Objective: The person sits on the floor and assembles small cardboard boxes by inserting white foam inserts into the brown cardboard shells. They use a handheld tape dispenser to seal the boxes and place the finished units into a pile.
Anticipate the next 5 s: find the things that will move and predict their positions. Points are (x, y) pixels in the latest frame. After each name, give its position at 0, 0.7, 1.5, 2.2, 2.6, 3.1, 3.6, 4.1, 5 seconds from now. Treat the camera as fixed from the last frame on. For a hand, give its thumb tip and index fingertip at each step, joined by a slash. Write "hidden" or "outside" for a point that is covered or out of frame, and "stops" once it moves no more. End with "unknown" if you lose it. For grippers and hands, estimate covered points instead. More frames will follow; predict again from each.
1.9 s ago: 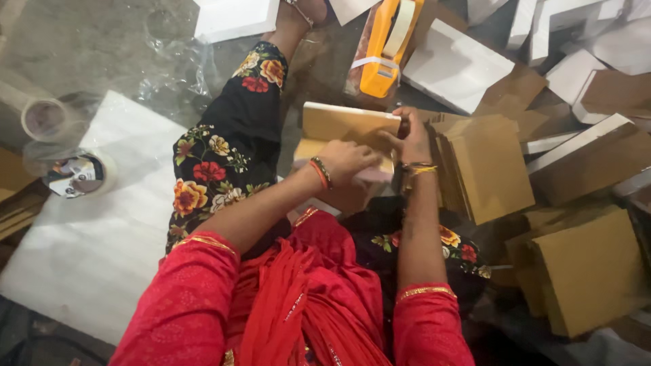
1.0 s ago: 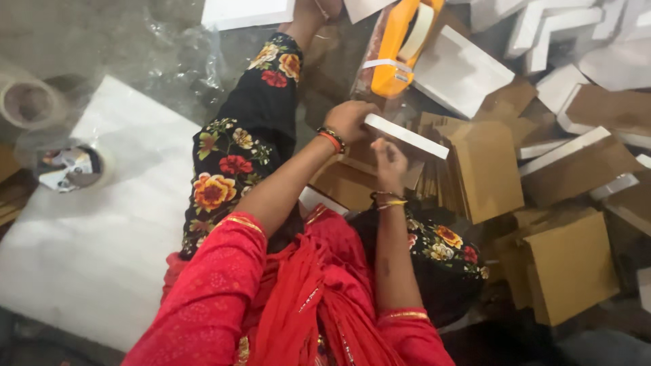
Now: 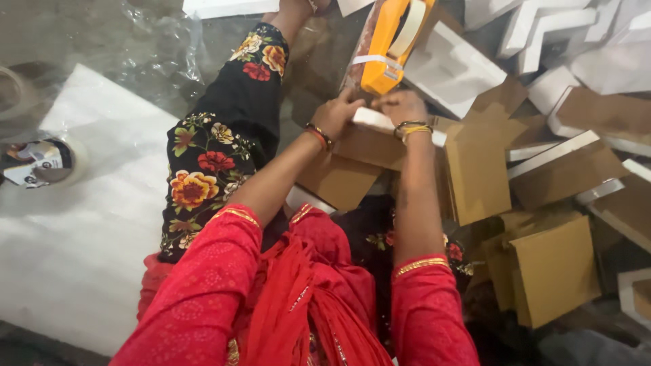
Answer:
white foam corner with cardboard: (389, 140) (385, 125) (334, 121) (332, 119) (345, 124) (360, 139) (356, 140) (355, 140) (617, 312)
white foam corner insert: (456, 69) (456, 69) (456, 69) (456, 69) (456, 69) (456, 69) (456, 69) (456, 69) (439, 68)
left hand: (354, 111)/(358, 103) (374, 123)/(377, 91) (361, 120)/(374, 105) (358, 110)/(362, 107) (365, 119)/(377, 116) (372, 141)/(386, 115) (370, 146)/(377, 121) (369, 150)/(375, 122) (334, 147)/(349, 108)
right hand: (381, 105)/(376, 102) (386, 147)/(402, 122) (404, 69)/(394, 79) (386, 86)/(384, 86) (389, 117)/(386, 113) (408, 133)/(403, 115) (381, 148)/(392, 122) (377, 155)/(386, 127) (453, 82)/(485, 45)

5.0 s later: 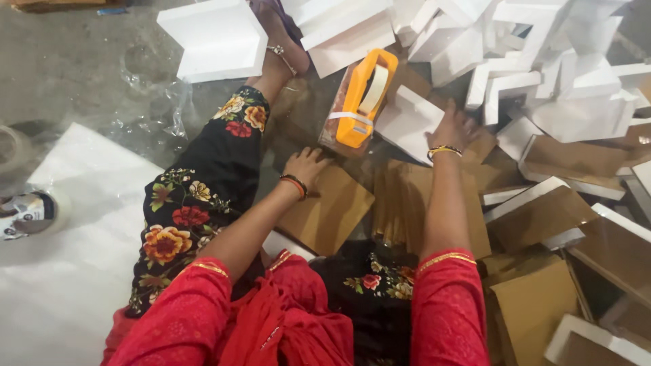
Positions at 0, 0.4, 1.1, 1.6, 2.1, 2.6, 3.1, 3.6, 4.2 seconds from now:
white foam corner insert: (412, 124) (378, 179) (322, 208) (331, 201) (333, 196) (339, 194) (346, 200) (360, 188) (327, 158)
folded brown cardboard sheet: (463, 208) (463, 208) (463, 208) (454, 202) (423, 191) (325, 218) (337, 216) (350, 208) (318, 175)
folded brown cardboard sheet: (325, 206) (325, 206) (325, 206) (325, 206) (325, 206) (325, 206) (325, 206) (367, 177) (335, 151)
left hand: (317, 195)/(330, 158) (317, 177)/(318, 144) (324, 202)/(321, 174) (313, 193)/(327, 174) (315, 189)/(331, 169) (330, 192)/(328, 184) (316, 200)/(344, 186) (331, 191)/(331, 129) (303, 150)/(299, 118)
right hand: (426, 135)/(452, 104) (407, 192)/(418, 180) (341, 204)/(352, 185) (416, 207)/(462, 195) (422, 206)/(422, 184) (320, 249)/(316, 213) (372, 213)/(380, 197) (370, 210)/(378, 189) (353, 177)/(361, 167)

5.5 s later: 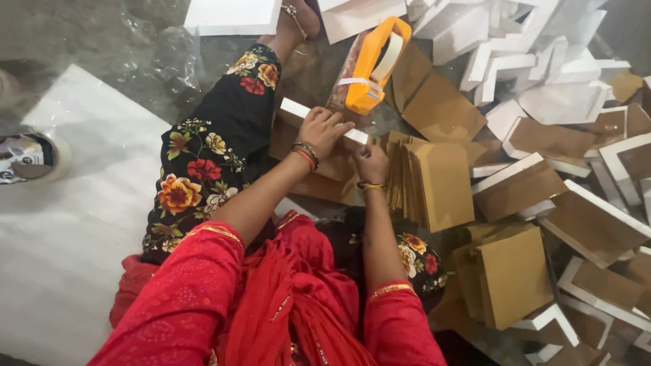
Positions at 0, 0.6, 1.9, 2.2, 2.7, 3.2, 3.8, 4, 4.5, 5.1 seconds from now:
white foam corner insert: (323, 127) (318, 123) (313, 161) (318, 156) (324, 134) (324, 132) (319, 141) (319, 146) (319, 149) (344, 128)
folded brown cardboard sheet: (313, 150) (305, 140) (309, 180) (315, 178) (316, 157) (315, 161) (314, 169) (312, 173) (314, 178) (332, 148)
folded brown cardboard sheet: hidden hidden (320, 132) (327, 136) (324, 123) (328, 122) (324, 122) (325, 125) (332, 126) hidden
left hand: (338, 131)/(350, 125) (335, 132)/(350, 121) (333, 171)/(344, 155) (336, 167)/(341, 154) (344, 152)/(350, 134) (337, 151)/(346, 133) (324, 152)/(345, 142) (325, 156)/(338, 147) (323, 160)/(338, 152) (314, 129)/(326, 96)
right hand: (351, 151)/(358, 155) (364, 109)/(364, 114) (345, 159)/(346, 149) (385, 97)/(378, 97) (358, 156)/(352, 163) (342, 158)/(368, 137) (347, 143)/(348, 141) (343, 151)/(345, 148) (362, 144)/(370, 132) (376, 127)/(388, 119)

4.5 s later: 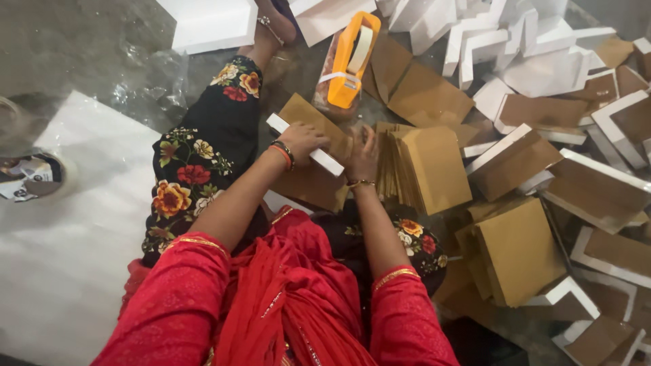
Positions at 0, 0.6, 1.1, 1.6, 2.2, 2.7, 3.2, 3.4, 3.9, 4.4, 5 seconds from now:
white foam corner insert: (305, 148) (325, 124) (339, 141) (352, 141) (351, 147) (355, 163) (362, 144) (349, 110) (329, 131) stops
folded brown cardboard sheet: (303, 177) (315, 145) (327, 158) (348, 160) (342, 164) (347, 176) (345, 147) (344, 132) (318, 136) stops
folded brown cardboard sheet: (315, 124) hidden hidden hidden hidden (358, 150) (379, 141) hidden hidden hidden hidden
left hand: (309, 158)/(324, 149) (295, 128)/(302, 94) (309, 135)/(313, 115) (318, 139)/(326, 121) (308, 137)/(320, 126) (332, 139)/(344, 136) (331, 122)/(334, 110) (331, 123)/(322, 81) (312, 95)/(307, 80) (315, 99)/(309, 85) (314, 100)/(309, 86)
right hand: (348, 139)/(354, 126) (356, 119)/(369, 110) (342, 102)/(339, 114) (323, 151)/(321, 153) (337, 108)/(345, 109) (351, 137)/(364, 129) (341, 157)/(352, 121) (360, 126)/(375, 106) (348, 131)/(362, 104) (358, 126)/(362, 111) (356, 129)/(360, 114)

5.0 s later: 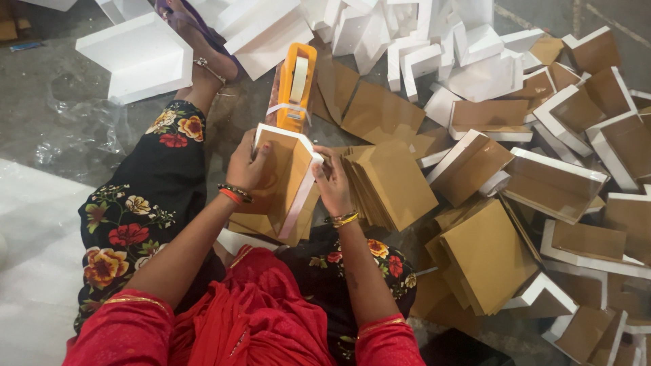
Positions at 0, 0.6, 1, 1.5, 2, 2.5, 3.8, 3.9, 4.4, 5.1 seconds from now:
white foam corner insert: (286, 175) (285, 175) (242, 156) (256, 163) (255, 162) (260, 163) (497, 152) hidden hidden hidden
white foam corner insert: (137, 58) (137, 58) (137, 58) (137, 58) (137, 58) (137, 58) (137, 58) (137, 58) (137, 58) (158, 59)
folded brown cardboard sheet: (278, 180) (276, 180) (260, 171) (242, 182) (244, 184) (248, 189) hidden hidden hidden hidden
left hand: (267, 142)/(261, 129) (267, 143)/(260, 129) (268, 152)/(269, 131) (291, 175)/(296, 163) (283, 167)/(285, 158) (279, 162)/(286, 162) (253, 104)/(246, 100) (229, 90)/(214, 62) (154, 72)/(130, 29) (131, 56)/(119, 29)
right hand: (313, 166)/(315, 150) (309, 170)/(315, 150) (321, 166)/(320, 158) (307, 104)/(303, 108) (301, 185)/(301, 193) (308, 145)/(300, 145) (326, 153)/(343, 122) (336, 155)/(359, 123) (367, 195)/(393, 166) (378, 186)/(386, 166)

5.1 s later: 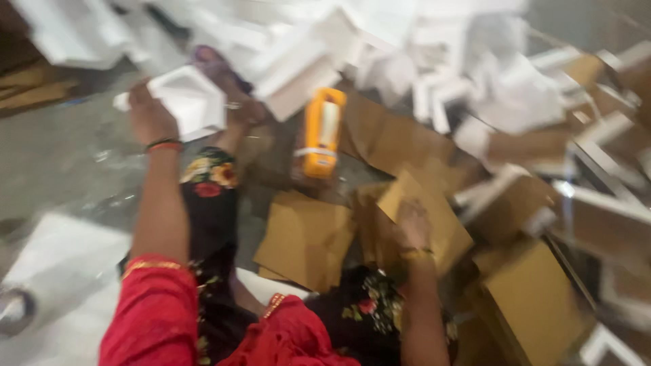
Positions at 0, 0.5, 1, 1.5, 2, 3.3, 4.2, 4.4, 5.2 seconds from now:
white foam corner insert: (181, 104) (192, 95) (317, 219) (310, 234) (275, 248) (345, 213) (291, 248) (293, 241) (328, 207)
folded brown cardboard sheet: (425, 219) (431, 222) (447, 199) (375, 210) (315, 246) (341, 237) (285, 272) (290, 268) (318, 229)
folded brown cardboard sheet: (305, 241) (305, 241) (305, 241) (305, 241) (305, 241) (292, 250) (302, 223) (309, 220) hidden
left hand: (157, 100)/(147, 76) (170, 92)/(151, 76) (316, 205)/(317, 179) (309, 204)/(307, 197) (304, 218)/(314, 211) (291, 218)/(302, 206) (299, 209)/(296, 201) (305, 240)/(287, 224) (289, 209)/(281, 174)
right hand: (396, 223)/(404, 202) (406, 221)/(414, 195) (457, 211)/(459, 206) (389, 244)/(387, 218) (321, 266)/(303, 253) (356, 234)/(380, 223) (323, 242)/(311, 229) (320, 236)/(313, 219) (352, 221)/(356, 224)

